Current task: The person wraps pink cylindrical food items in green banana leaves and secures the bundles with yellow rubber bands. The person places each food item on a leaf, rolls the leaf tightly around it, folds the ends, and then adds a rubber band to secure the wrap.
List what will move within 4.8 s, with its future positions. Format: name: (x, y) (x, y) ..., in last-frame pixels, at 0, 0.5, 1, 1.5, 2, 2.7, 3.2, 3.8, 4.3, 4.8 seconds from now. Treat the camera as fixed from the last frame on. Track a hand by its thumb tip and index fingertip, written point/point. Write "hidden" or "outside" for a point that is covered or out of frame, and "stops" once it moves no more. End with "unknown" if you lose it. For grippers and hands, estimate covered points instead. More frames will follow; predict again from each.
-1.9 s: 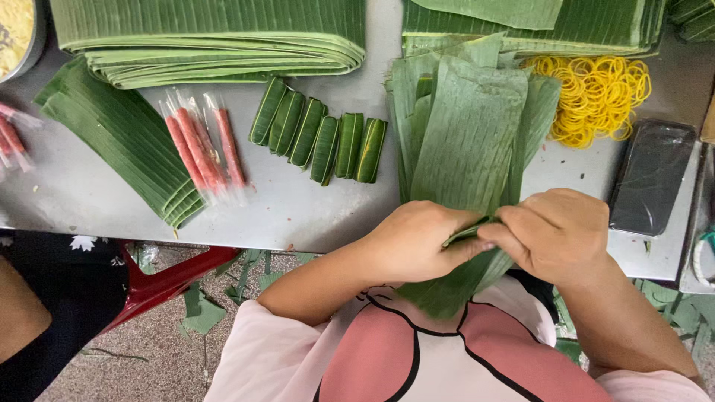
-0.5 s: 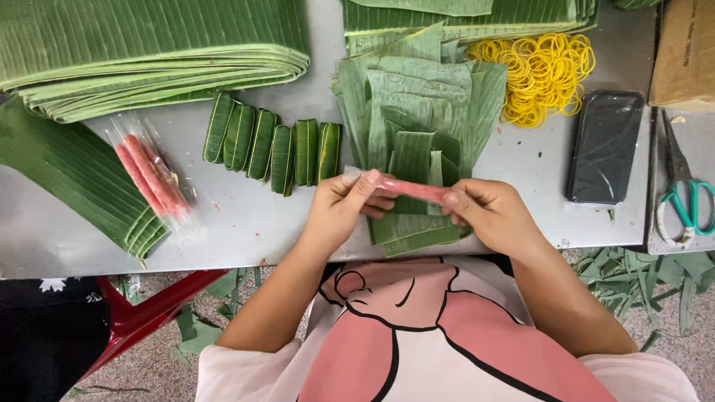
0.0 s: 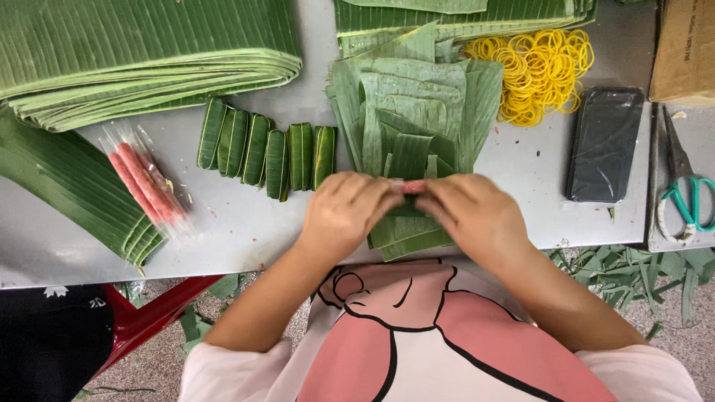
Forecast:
pink sausage in clear plastic: (409, 186) (395, 166) (382, 148) hidden hidden hidden hidden hidden hidden hidden
banana leaf wrapper: (411, 168) (413, 165) (405, 150) (408, 188) (404, 186) (400, 128) (422, 131) (437, 182) (434, 191) (455, 215)
left hand: (399, 198)/(388, 182) (405, 195)/(404, 176) (396, 233)/(390, 212) (400, 196)/(396, 184) (398, 199)/(398, 176) (393, 146)/(395, 114) (430, 167)/(428, 111) (445, 203)/(434, 126) (438, 236)/(438, 155) (449, 243)/(458, 185)
right hand: (423, 206)/(430, 185) (424, 195)/(424, 166) (424, 167)/(421, 142) (420, 205)/(416, 184) (414, 200)/(412, 173) (416, 150)/(407, 125) (460, 151)/(460, 101) (431, 233)/(433, 175) (470, 220)/(476, 165) (457, 257)/(467, 210)

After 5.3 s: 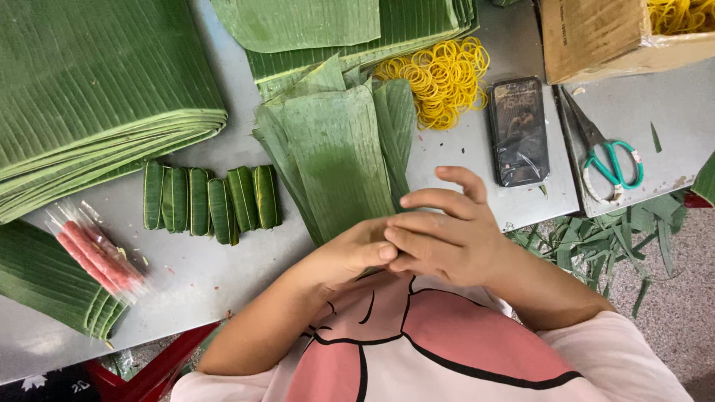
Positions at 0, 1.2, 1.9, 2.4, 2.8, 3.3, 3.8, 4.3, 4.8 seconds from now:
banana leaf wrapper: (397, 248) (393, 229) (389, 241) (357, 198) (360, 219) (375, 212) (276, 232) (169, 219) (169, 219)
pale banana leaf wrapper: (299, 22) (299, 22) (299, 22) (299, 22) (299, 22) (299, 22) (299, 22) (324, 46) (378, 115)
yellow rubber band: hidden (472, 100) (405, 186) (358, 196) (393, 199) (380, 212) (285, 230) hidden hidden
left hand: (396, 250)/(428, 231) (408, 272)/(379, 182) (394, 284)/(381, 193) (366, 231)/(372, 159) (398, 237)/(341, 194) (408, 266)/(362, 162) (313, 271)/(254, 183) (263, 209)/(223, 160) (285, 186)/(291, 142)
right hand: (389, 259)/(392, 229) (470, 98)/(475, 92) (425, 170)/(419, 184) (370, 247)/(373, 237) (419, 197)/(391, 161) (423, 230)/(378, 192) (354, 111)/(355, 108) (401, 25)/(394, 11) (450, 173)/(433, 162)

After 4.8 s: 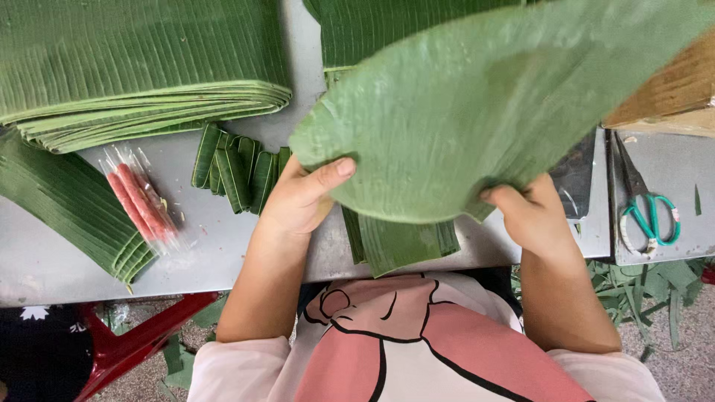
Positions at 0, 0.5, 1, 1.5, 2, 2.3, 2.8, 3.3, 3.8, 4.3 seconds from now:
pink sausage in clear plastic: hidden hidden hidden hidden hidden hidden hidden (143, 187) (140, 160) (390, 202)
pale banana leaf wrapper: (469, 117) (544, 100) (426, 179) (424, 157) (480, 196) (410, 230) (411, 235) (390, 187) stops
left hand: (344, 169)/(352, 129) (293, 132)/(312, 122) (336, 130)/(345, 118) (429, 203)/(433, 179) (428, 225)/(447, 201) (393, 194)/(415, 189) (409, 241)/(404, 232) (135, 182)/(127, 194) (164, 179)/(138, 173) (362, 198)/(373, 195)
right hand: (493, 191)/(479, 177) (520, 141)/(534, 112) (488, 221)/(463, 182) (457, 196)/(517, 133) (496, 199)/(495, 194) (415, 286)/(389, 250) (409, 237)/(412, 214) (392, 219)/(372, 196) (386, 236)/(382, 206) (428, 204)/(426, 213)

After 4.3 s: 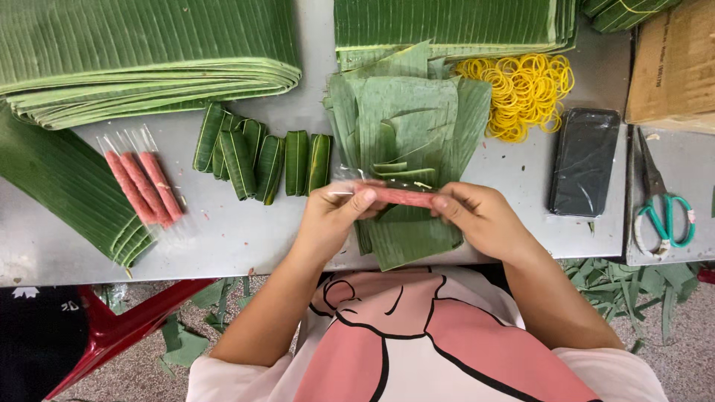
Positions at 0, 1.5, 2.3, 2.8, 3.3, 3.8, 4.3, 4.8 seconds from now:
pale banana leaf wrapper: (404, 179) (401, 150) (409, 199) (413, 215) (408, 192) (410, 162) (409, 102) (413, 128)
left hand: (370, 191)/(380, 188) (396, 162)/(393, 149) (397, 203)/(398, 188) (403, 226)/(400, 209) (401, 211)/(399, 187) (400, 178)/(403, 154) (393, 125)/(392, 63) (425, 155)/(417, 91)
right hand: (437, 201)/(434, 209) (411, 172)/(404, 149) (419, 210)/(417, 190) (419, 230)/(415, 203) (420, 211)/(416, 182) (422, 179)/(418, 150) (395, 131)/(429, 69) (435, 159)/(462, 91)

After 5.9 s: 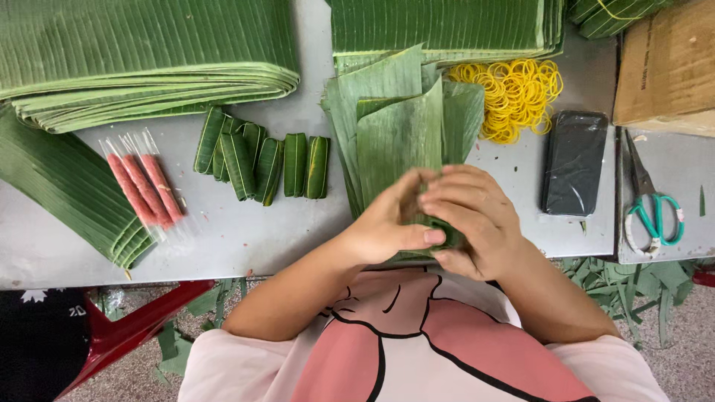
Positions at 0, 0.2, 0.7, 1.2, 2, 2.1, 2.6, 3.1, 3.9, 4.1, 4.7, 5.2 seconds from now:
pale banana leaf wrapper: (436, 223) (448, 229) (441, 216) (463, 238) (452, 211) (434, 209) (410, 180) (394, 213) (396, 243) (348, 230) (245, 158) (245, 158)
dark green banana leaf sheet: (433, 25) (433, 25) (433, 25) (433, 25) (433, 25) (433, 25) (433, 25) (433, 25) (433, 25) (433, 25) (413, 25) (371, 113)
yellow rubber band: hidden hidden hidden hidden (465, 171) (452, 189) (406, 185) (397, 221) (396, 238) hidden hidden hidden
left hand: (439, 237)/(445, 181) (424, 233)/(455, 198) (428, 267)/(418, 170) (443, 265)/(453, 189) (437, 265)/(430, 168) (423, 266)/(434, 160) (420, 231)/(385, 132) (428, 243)/(356, 175) (391, 297)/(414, 187) (355, 280)/(355, 180) (304, 181)/(297, 130) (322, 128)/(339, 112)
right hand: (429, 251)/(428, 201) (438, 234)/(436, 218) (460, 224)/(453, 182) (468, 205)/(453, 195) (489, 180)/(490, 171) (462, 198)/(465, 191) (434, 241)/(443, 240) (540, 217)/(467, 183) (433, 199)/(411, 213) (423, 159)/(413, 160) (500, 30)/(481, 8) (470, 178)/(429, 191)

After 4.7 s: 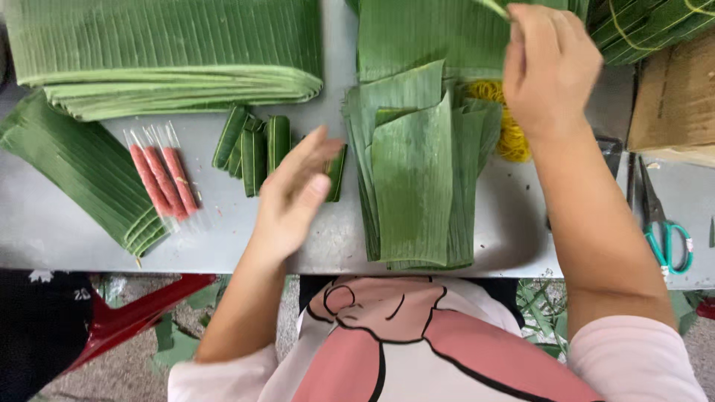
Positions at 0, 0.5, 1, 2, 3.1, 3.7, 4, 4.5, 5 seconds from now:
pink sausage in clear plastic: (180, 180) (180, 180) (180, 180) (180, 180) (180, 180) (180, 180) (180, 180) (187, 149) (403, 189)
dark green banana leaf sheet: (441, 33) (393, 116) (278, 61) (321, 117) (442, 217) (451, 245) (430, 166) (416, 176) (429, 176)
left hand: (328, 176)/(322, 127) (345, 126)/(362, 112) (246, 73)/(281, 62) (318, 106)/(337, 88) (441, 203)/(456, 198) (445, 256)/(446, 233) (258, 154)/(254, 146) (194, 155)/(169, 141) (388, 183)/(400, 175)
right hand: (525, 43)/(510, 22) (486, 185)/(443, 196) (660, 186)/(609, 191) (635, 172)/(629, 161) (491, 184)/(492, 173) (468, 249)/(458, 190) (437, 215)/(428, 199) (406, 232)/(399, 204) (444, 204)/(439, 202)

